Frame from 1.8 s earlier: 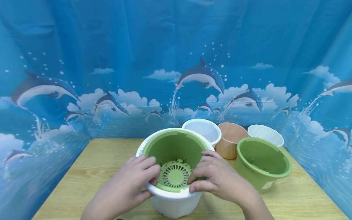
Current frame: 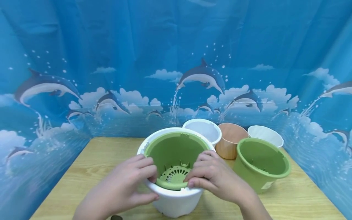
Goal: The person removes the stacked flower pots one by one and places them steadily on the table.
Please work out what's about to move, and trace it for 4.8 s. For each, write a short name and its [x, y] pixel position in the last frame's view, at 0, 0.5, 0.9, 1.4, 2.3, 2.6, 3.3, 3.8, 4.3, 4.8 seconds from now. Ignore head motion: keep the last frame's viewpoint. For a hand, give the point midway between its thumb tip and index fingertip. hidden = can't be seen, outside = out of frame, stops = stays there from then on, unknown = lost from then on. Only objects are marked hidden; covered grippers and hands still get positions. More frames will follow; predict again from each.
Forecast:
green plastic flower pot: [177, 159] [177, 159] [177, 159] [176, 158] [176, 158] [177, 157] [178, 157] [179, 155] [182, 150] [185, 145]
right hand: [187, 185] [187, 185] [186, 184] [188, 180] [187, 177] [187, 173] [190, 174] [191, 166] [199, 159] [204, 156]

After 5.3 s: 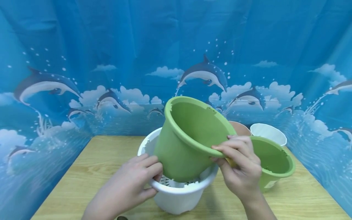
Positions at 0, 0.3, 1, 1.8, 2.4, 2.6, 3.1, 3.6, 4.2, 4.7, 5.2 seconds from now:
green plastic flower pot: [191, 140] [194, 137] [193, 134] [200, 128] [212, 123] [217, 122] [228, 119] [225, 127] [224, 143] [216, 158] [215, 165]
large white plastic flower pot: [178, 173] [177, 173] [173, 172] [171, 171] [166, 170] [165, 169] [161, 168] [148, 163] [145, 159] stops
left hand: [157, 185] [156, 185] [155, 188] [153, 188] [149, 189] [150, 189] [146, 189] [141, 182] [140, 175] stops
right hand: [212, 154] [216, 152] [221, 150] [238, 144] [250, 138] [255, 136] [266, 134] [252, 133] [239, 138] [217, 148] [211, 155]

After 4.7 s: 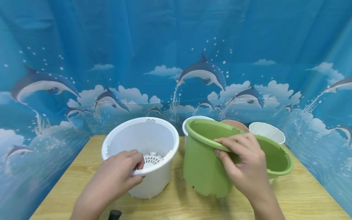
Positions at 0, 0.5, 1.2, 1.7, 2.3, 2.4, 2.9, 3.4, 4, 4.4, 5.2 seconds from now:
green plastic flower pot: [215, 156] [213, 164] [210, 170] [211, 174] [211, 174] [211, 174] [211, 173] [211, 173] [213, 172] [216, 170] [218, 169]
left hand: [137, 173] [139, 174] [138, 174] [140, 174] [140, 174] [140, 174] [140, 174] [141, 174] [142, 175] [141, 175] [145, 176]
right hand: [215, 146] [210, 153] [200, 161] [196, 167] [193, 174] [192, 175] [192, 180] [192, 185] [197, 184] [201, 182] [196, 183]

